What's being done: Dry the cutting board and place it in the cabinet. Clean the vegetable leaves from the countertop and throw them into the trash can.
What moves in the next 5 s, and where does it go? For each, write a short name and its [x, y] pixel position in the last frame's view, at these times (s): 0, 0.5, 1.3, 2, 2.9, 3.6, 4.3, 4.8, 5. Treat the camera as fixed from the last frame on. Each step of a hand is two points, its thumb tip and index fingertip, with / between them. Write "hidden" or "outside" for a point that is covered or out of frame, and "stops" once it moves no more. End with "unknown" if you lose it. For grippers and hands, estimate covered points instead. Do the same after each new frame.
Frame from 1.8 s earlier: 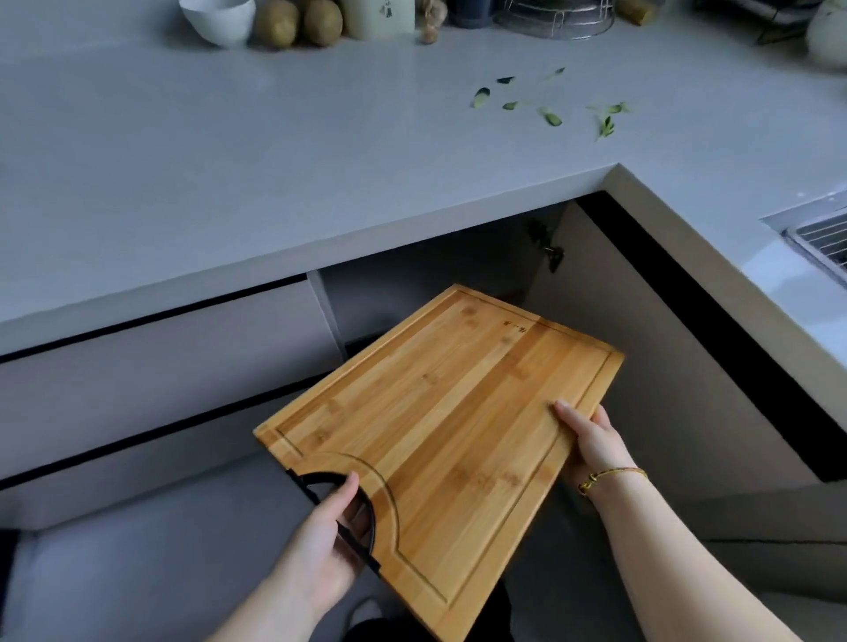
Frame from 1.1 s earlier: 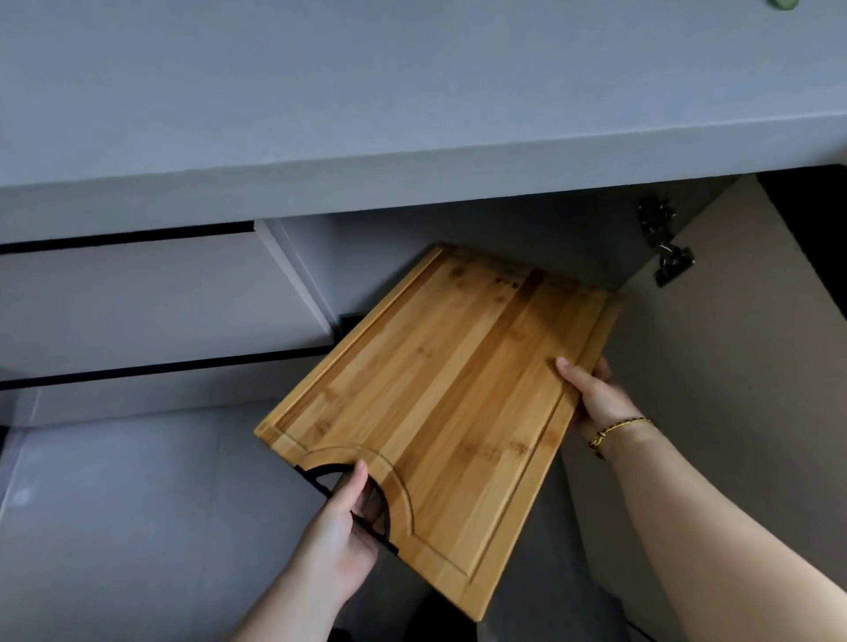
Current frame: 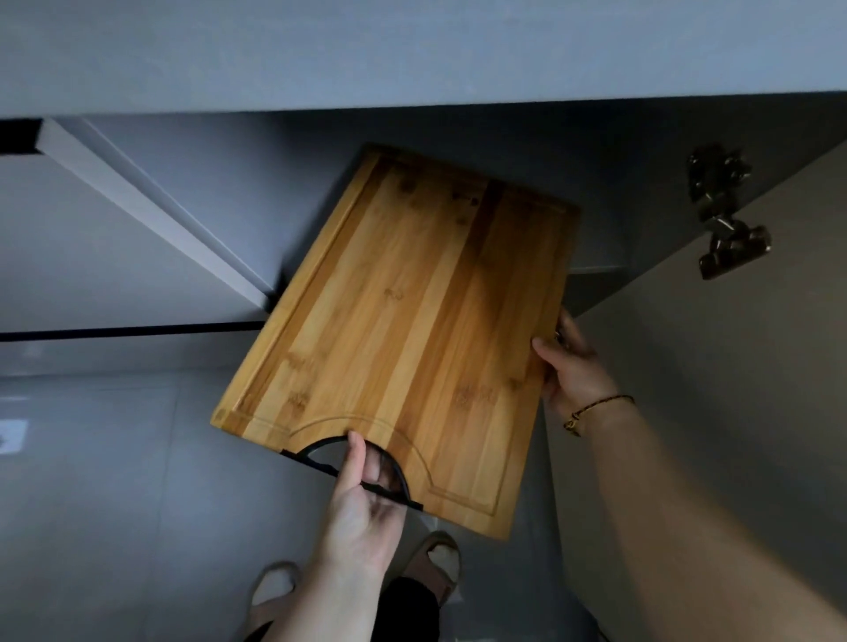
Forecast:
bamboo cutting board: [413, 324] [431, 260] [397, 215] [381, 222] [381, 222] [381, 222] [381, 222] hidden hidden
grey cabinet door: [735, 410] [735, 410] [735, 410] [735, 410] outside outside [470, 413] [454, 233] [433, 208]
left hand: [373, 418]/[384, 455] [398, 356]/[413, 375] [352, 259]/[370, 268] [624, 428]/[643, 423] unknown
right hand: [528, 339]/[544, 301] [505, 423]/[501, 432] [493, 256]/[491, 269] outside unknown

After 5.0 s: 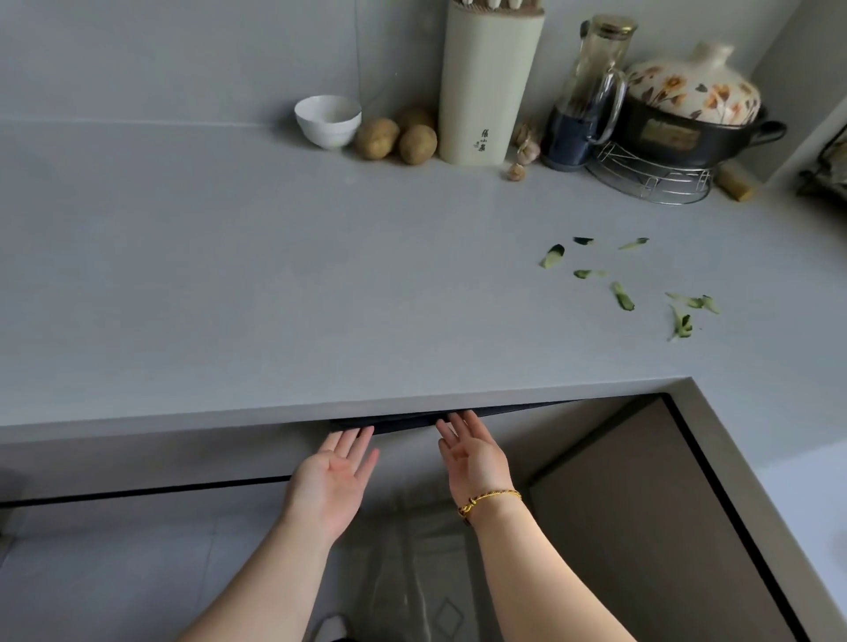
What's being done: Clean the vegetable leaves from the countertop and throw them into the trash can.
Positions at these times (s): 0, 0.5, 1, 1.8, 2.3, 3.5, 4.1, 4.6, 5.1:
grey cabinet door: [470, 430] [468, 440] [504, 428] hidden hidden hidden hidden hidden hidden
dark-tipped green vegetable scrap: [552, 255] [552, 255] [552, 255] [553, 254] [558, 257] hidden [564, 243] [596, 252] [589, 252]
thin green vegetable scrap: [635, 242] [635, 242] [635, 242] [635, 242] [635, 242] [629, 246] [629, 224] hidden hidden
left hand: [349, 473]/[339, 428] [358, 446]/[370, 413] [473, 369]/[495, 368] [566, 247]/[543, 225] [566, 251]/[568, 249] [592, 241]/[594, 231] [570, 210]/[589, 208] [603, 218]/[620, 217] [591, 210]/[616, 209]
right hand: [457, 459]/[458, 415] [452, 450]/[459, 407] [555, 431]/[548, 402] [630, 290]/[630, 288] [621, 284]/[618, 285] [628, 240]/[635, 234] [631, 221]/[637, 216] [687, 238]/[679, 231] [712, 302]/[702, 303]

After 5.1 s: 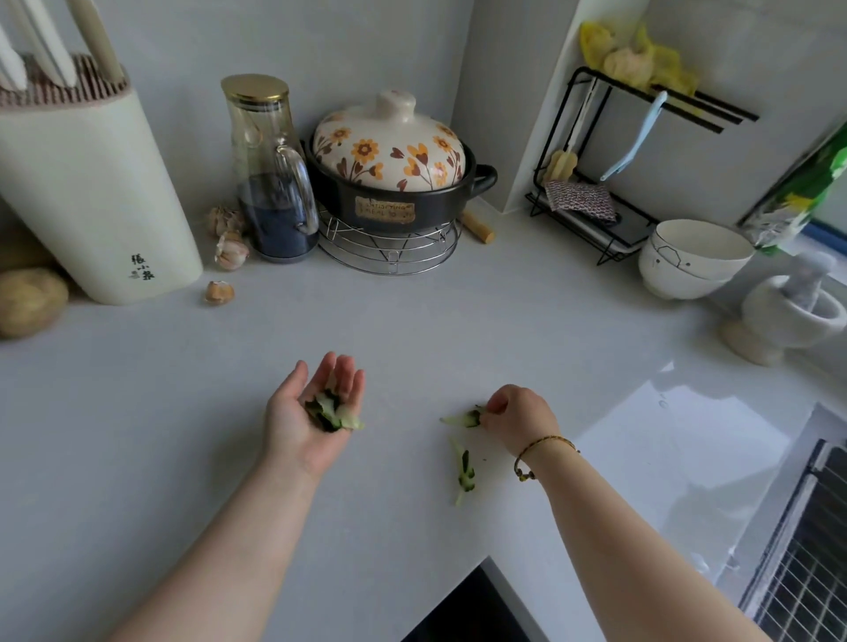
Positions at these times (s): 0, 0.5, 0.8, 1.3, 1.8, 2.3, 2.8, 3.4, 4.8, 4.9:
dark-tipped green vegetable scrap: [330, 413] [338, 455] [382, 457] [381, 444] [417, 467] [539, 527] outside outside outside outside
pale green vegetable scrap: [467, 417] [454, 418] [423, 405] hidden hidden hidden hidden hidden hidden hidden
long leafy vegetable scrap: [464, 474] [464, 474] [464, 474] [464, 464] [441, 427] hidden hidden hidden hidden hidden
left hand: [310, 356]/[337, 356] [331, 395]/[350, 399] [373, 403]/[403, 404] [364, 396]/[389, 399] [404, 415]/[432, 422] [543, 467]/[568, 485] outside outside outside outside
right hand: [489, 409]/[482, 407] [461, 413]/[450, 408] [416, 396]/[411, 388] [464, 460]/[469, 454] [429, 426]/[434, 430] [632, 543]/[617, 527] outside unknown

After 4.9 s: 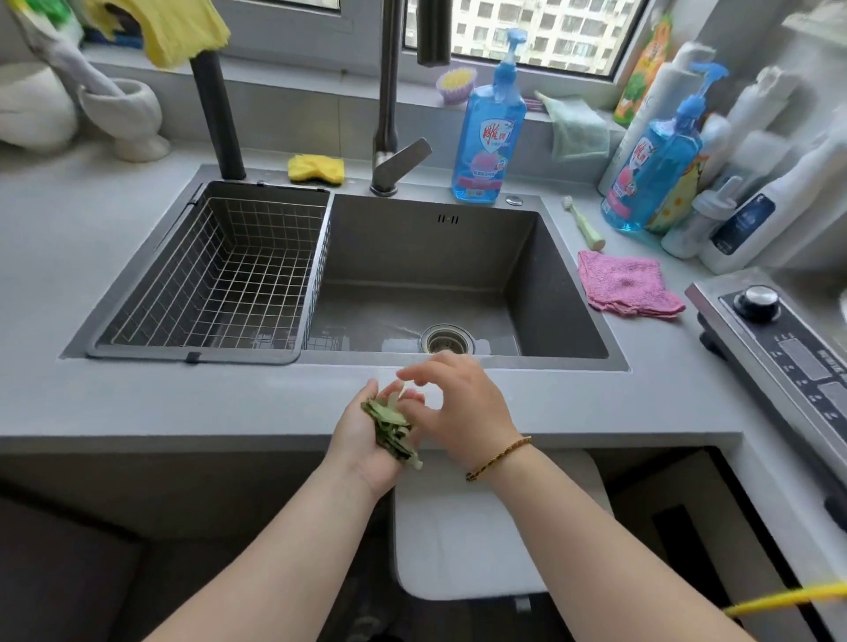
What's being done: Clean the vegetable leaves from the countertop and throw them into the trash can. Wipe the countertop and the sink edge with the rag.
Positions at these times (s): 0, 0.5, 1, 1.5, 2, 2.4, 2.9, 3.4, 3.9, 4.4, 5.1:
dark-tipped green vegetable scrap: [390, 429] [351, 569] outside [450, 594] hidden hidden hidden hidden hidden hidden hidden
white trash can lid: [483, 529] [502, 524] [513, 525] [517, 463] [515, 451] [527, 493] [503, 517] [499, 505] stops
pink rag: [627, 285] [627, 285] [627, 285] [627, 285] [627, 285] [627, 285] [627, 285] [627, 285] [629, 282] [633, 311] [627, 342]
left hand: [381, 374]/[405, 379] [353, 488]/[358, 520] [322, 559]/[342, 590] [434, 526]/[468, 551] [445, 481]/[450, 479] [400, 490]/[416, 495] [406, 571]/[393, 549] [423, 456]/[428, 441] [435, 340]/[419, 343] [438, 342]/[422, 356] [432, 346]/[425, 350]
right hand: [400, 382]/[391, 364] [541, 597]/[543, 632] [531, 593]/[523, 611] [543, 452]/[538, 476] [540, 433]/[536, 461] [547, 521]/[552, 559] [521, 604]/[518, 641] [599, 511]/[585, 501] [598, 286]/[620, 273] [620, 325]/[614, 302] [600, 337]/[603, 322]

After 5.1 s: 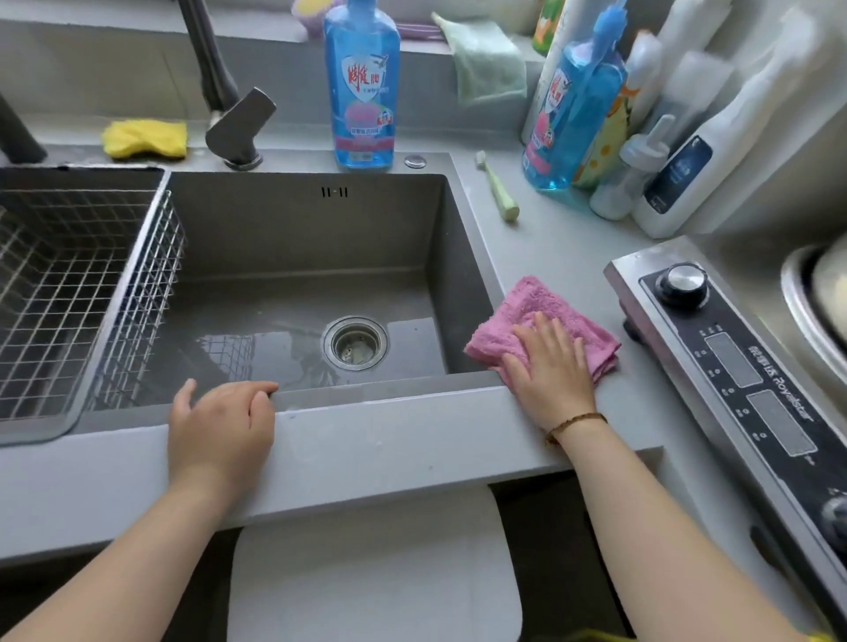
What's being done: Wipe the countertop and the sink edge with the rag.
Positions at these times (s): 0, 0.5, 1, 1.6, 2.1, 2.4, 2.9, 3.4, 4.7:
pink rag: [540, 338] [387, 427] [318, 440] [173, 470] [169, 456] outside outside outside outside
left hand: [254, 393]/[274, 383] [41, 446]/[55, 422] [9, 460]/[48, 403] outside/[45, 402] outside outside outside outside outside
right hand: [497, 344]/[508, 317] [342, 419]/[391, 358] [292, 404]/[347, 362] [130, 457]/[213, 372] [135, 456]/[200, 411] outside outside outside outside

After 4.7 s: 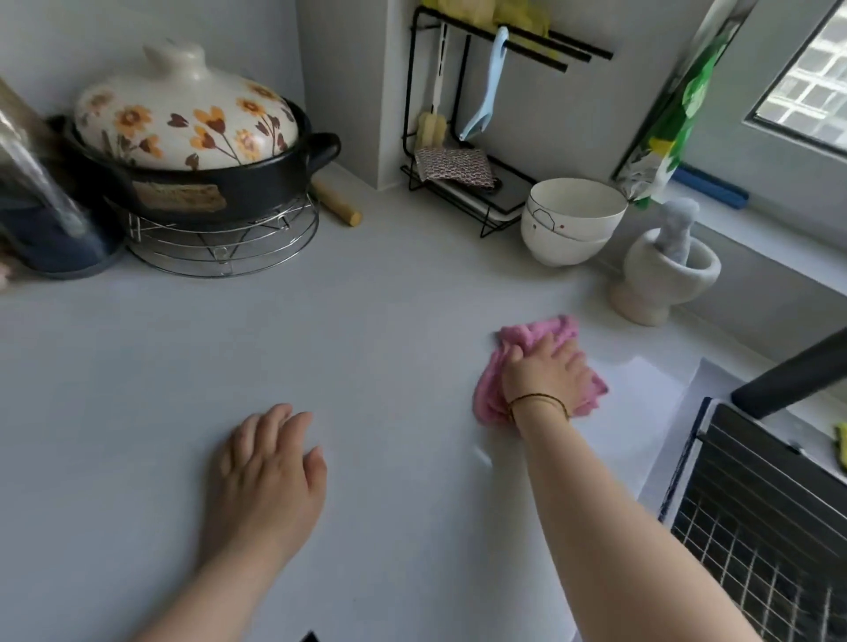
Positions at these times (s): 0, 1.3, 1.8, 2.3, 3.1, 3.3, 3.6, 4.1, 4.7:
pink rag: [536, 368] [593, 556] [806, 465] [810, 478] outside outside outside [810, 418] outside
yellow sponge: [842, 445] [842, 445] [842, 445] [842, 445] outside outside [806, 467] [714, 459] [711, 454]
left hand: [311, 448]/[298, 427] [420, 462]/[404, 422] [614, 460]/[575, 383] [588, 440]/[552, 430] outside outside [791, 486]/[826, 441] [689, 476]/[707, 434] [692, 472]/[703, 427]
right hand: [518, 348]/[553, 335] [595, 539]/[594, 494] [814, 449]/[819, 424] [808, 439]/[794, 439] outside outside outside [835, 450]/[802, 420] outside

